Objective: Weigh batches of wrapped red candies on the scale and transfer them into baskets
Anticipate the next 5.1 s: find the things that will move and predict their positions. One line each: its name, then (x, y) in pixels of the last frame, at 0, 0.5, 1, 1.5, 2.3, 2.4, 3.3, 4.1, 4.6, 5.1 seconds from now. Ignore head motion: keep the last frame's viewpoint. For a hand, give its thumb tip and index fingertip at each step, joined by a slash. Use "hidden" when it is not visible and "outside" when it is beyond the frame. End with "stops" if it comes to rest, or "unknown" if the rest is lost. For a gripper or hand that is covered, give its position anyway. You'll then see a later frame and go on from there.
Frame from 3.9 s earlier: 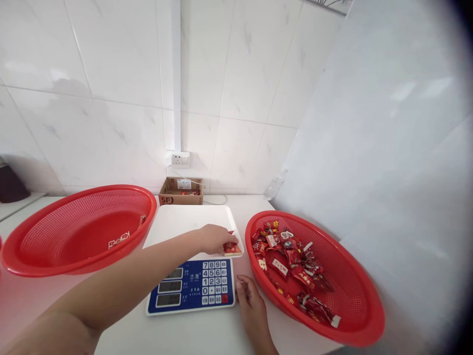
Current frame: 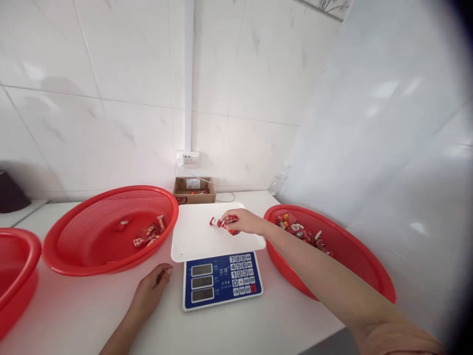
red candy with gold lettering: (233, 230) (235, 227) (236, 227) (236, 241) stops
dark red candy with white logo: (231, 219) (236, 212) (240, 211) (263, 217) (262, 260) (256, 241) (232, 228) stops
small orange-red candy: hidden hidden hidden hidden hidden hidden (232, 342) (224, 241) (198, 236) (198, 236)
red candy with gold lettering: hidden hidden hidden (257, 235) (267, 291) (257, 264) outside (231, 260) (258, 285) (231, 257)
small red candy with round emblem: (223, 224) (226, 223) (225, 234) stops
right hand: (228, 228)/(223, 224) (227, 215)/(227, 214) (231, 214)/(232, 211) (249, 218)/(249, 215) (257, 259)/(255, 262) (250, 244)/(251, 245) (232, 319)/(222, 311) (225, 244)/(226, 238) (256, 283)/(253, 265) (233, 252)/(222, 245)

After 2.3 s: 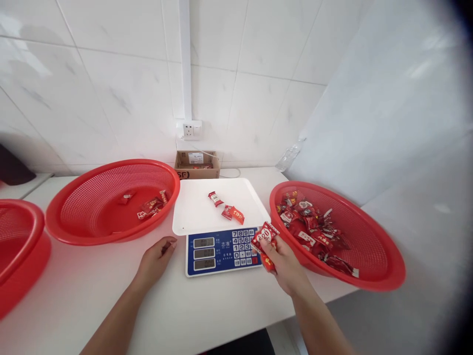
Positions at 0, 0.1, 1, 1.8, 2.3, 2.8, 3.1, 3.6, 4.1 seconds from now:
dark red candy with white logo: (265, 236) (260, 217) (236, 203) stops
small orange-red candy: hidden hidden (231, 298) (227, 215) (203, 210) stops
red candy with gold lettering: (268, 262) (259, 238) (235, 315) (233, 234) (259, 257) (233, 231) (220, 218) stops
left hand: (175, 243)/(176, 243) (175, 244)/(176, 243) (176, 244)/(177, 243) (175, 245)/(176, 244) (175, 246)/(177, 244) (174, 245)/(175, 243) (174, 246)/(176, 244) (175, 246)/(177, 244) (170, 240)/(161, 224)
right hand: (260, 236)/(258, 237) (253, 221)/(254, 221) (232, 289)/(222, 280) (226, 221)/(228, 213) (258, 258)/(256, 241) (235, 228)/(223, 221) (257, 232)/(252, 224) (268, 251)/(266, 243) (265, 252)/(260, 246)

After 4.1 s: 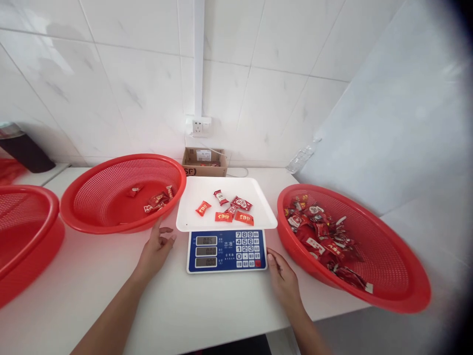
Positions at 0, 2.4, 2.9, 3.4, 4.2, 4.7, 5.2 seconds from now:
right hand: (269, 256)/(264, 249) (290, 212)/(290, 208) (289, 213)/(289, 208) unknown

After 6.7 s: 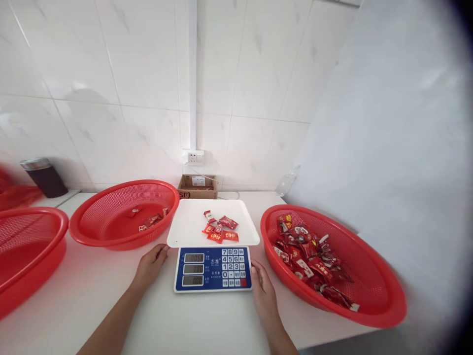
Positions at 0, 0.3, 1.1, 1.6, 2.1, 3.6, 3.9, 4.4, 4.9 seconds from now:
red and white narrow candy: (209, 217) (209, 217) (209, 217) (209, 217) (209, 217) (209, 217) (209, 217) (212, 220) (183, 216)
small orange-red candy: (208, 229) (208, 229) (208, 229) (208, 229) (208, 229) (208, 229) (208, 229) (209, 227) (179, 233)
red plastic basket: (26, 254) (26, 254) (26, 254) (26, 254) (26, 254) (108, 225) stops
left hand: (169, 246)/(170, 251) (168, 246)/(170, 251) (228, 221)/(232, 217) (229, 215)/(227, 213) (236, 236)/(235, 223) (159, 228)/(160, 225) (190, 228)/(192, 215) (208, 236)/(217, 225) (176, 221)/(186, 221)

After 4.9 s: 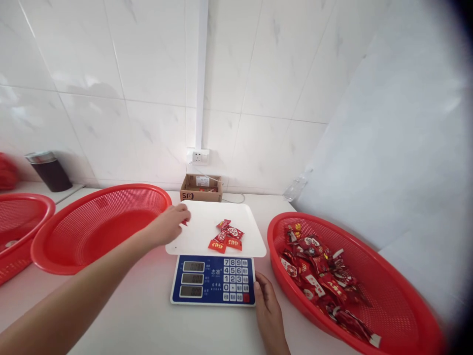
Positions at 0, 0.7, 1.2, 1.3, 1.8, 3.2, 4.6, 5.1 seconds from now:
red and white narrow candy: (184, 221) (132, 207) stops
small orange-red candy: (177, 240) (119, 250) (119, 250) (119, 250) (119, 250) hidden hidden hidden
small red candy with round emblem: (222, 237) (222, 237) (173, 206) (168, 210) (145, 226) stops
red and yellow narrow candy: (224, 225) (224, 226) (177, 222) (167, 221) (124, 218) stops
left hand: (176, 226)/(187, 227) (228, 235)/(234, 228) (175, 210)/(181, 210) (163, 209)/(167, 210) (221, 250)/(220, 242) (161, 203)/(163, 200) unknown
right hand: (256, 282)/(253, 274) (257, 283)/(253, 273) (258, 282)/(253, 274) (258, 282)/(254, 273) (257, 283)/(254, 274) (257, 283)/(254, 274) (321, 290)/(323, 264) (327, 263)/(315, 252)

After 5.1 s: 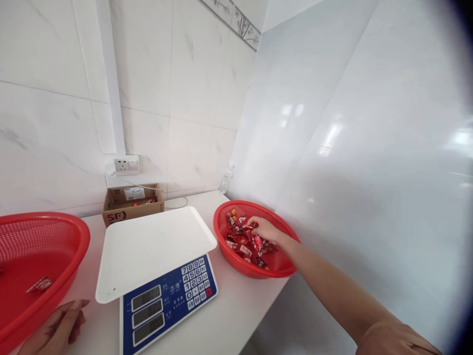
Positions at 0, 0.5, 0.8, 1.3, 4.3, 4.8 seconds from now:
red candy with white pattern: hidden (232, 225) (157, 247) stops
red candy with pale lettering: (253, 226) (226, 203) (171, 208) (179, 240) stops
right hand: (256, 233)/(248, 228) (230, 213)/(221, 209) (178, 217)/(168, 214) (172, 241)/(164, 231) (238, 239)/(237, 233) (231, 252)/(223, 237)

